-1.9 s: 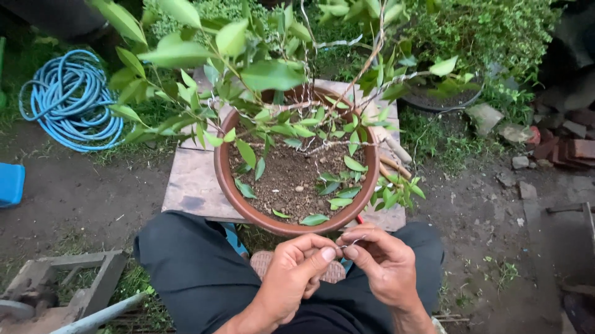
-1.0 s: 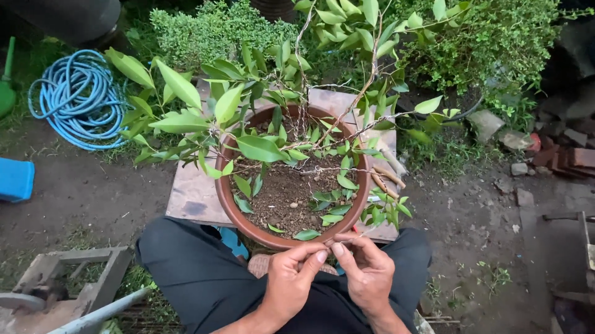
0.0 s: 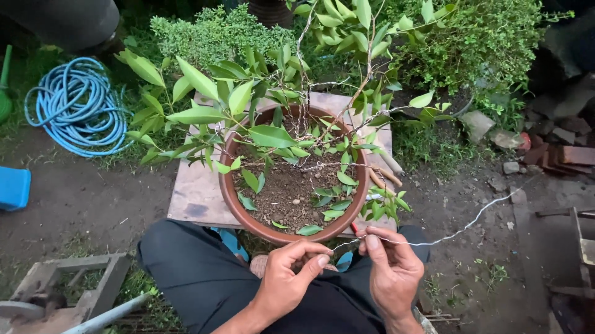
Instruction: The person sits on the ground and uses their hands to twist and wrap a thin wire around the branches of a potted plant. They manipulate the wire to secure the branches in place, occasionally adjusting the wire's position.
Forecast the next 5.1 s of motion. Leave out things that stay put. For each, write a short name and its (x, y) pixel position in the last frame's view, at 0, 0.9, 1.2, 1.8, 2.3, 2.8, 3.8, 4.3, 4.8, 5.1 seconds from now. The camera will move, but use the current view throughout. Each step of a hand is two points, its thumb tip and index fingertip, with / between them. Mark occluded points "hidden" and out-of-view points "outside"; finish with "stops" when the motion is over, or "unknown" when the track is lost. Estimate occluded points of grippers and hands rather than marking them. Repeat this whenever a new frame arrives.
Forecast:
thin silver wire: (437, 242) (403, 219) (394, 222) (423, 206) (433, 206) (443, 213) (441, 236) (442, 232) (447, 244) (447, 245)
left hand: (326, 257)/(332, 252) (328, 257)/(334, 248) (333, 262)/(340, 251) (332, 253)/(339, 247) (339, 252)/(346, 253) (339, 250)/(346, 252) (334, 250)/(342, 251) (331, 250)/(338, 253) (329, 255)/(338, 254) (328, 255)/(335, 256)
right hand: (372, 238)/(370, 230) (354, 247)/(354, 238) (359, 244)/(360, 238) (355, 248)/(353, 234) (355, 252)/(359, 241) (356, 248)/(357, 238) (365, 243)/(357, 236) (368, 238)/(360, 234) (358, 244)/(355, 238) (351, 246)/(348, 240)

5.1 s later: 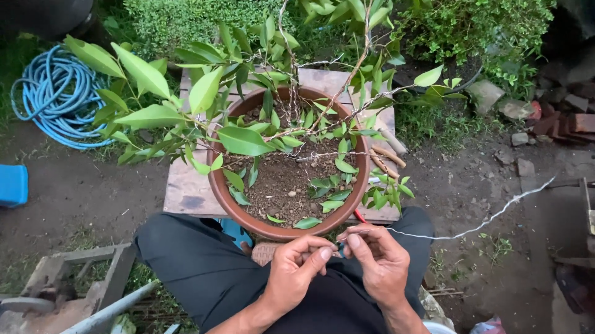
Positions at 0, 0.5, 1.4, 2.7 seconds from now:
thin silver wire: (456, 237) (455, 221) (458, 253) (400, 268)
left hand: (327, 250)/(335, 249) (327, 251)/(335, 249) (328, 241)/(331, 242) (319, 239)/(322, 238)

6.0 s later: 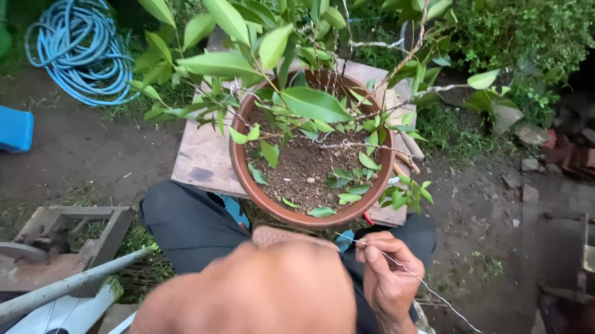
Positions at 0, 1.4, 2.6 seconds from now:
thin silver wire: (418, 278) (412, 249) hidden
left hand: (261, 290)/(294, 298) (296, 226)/(298, 224) (287, 249)/(297, 250)
right hand: (368, 250)/(368, 245) (328, 249)/(326, 251) (349, 219)/(366, 213)

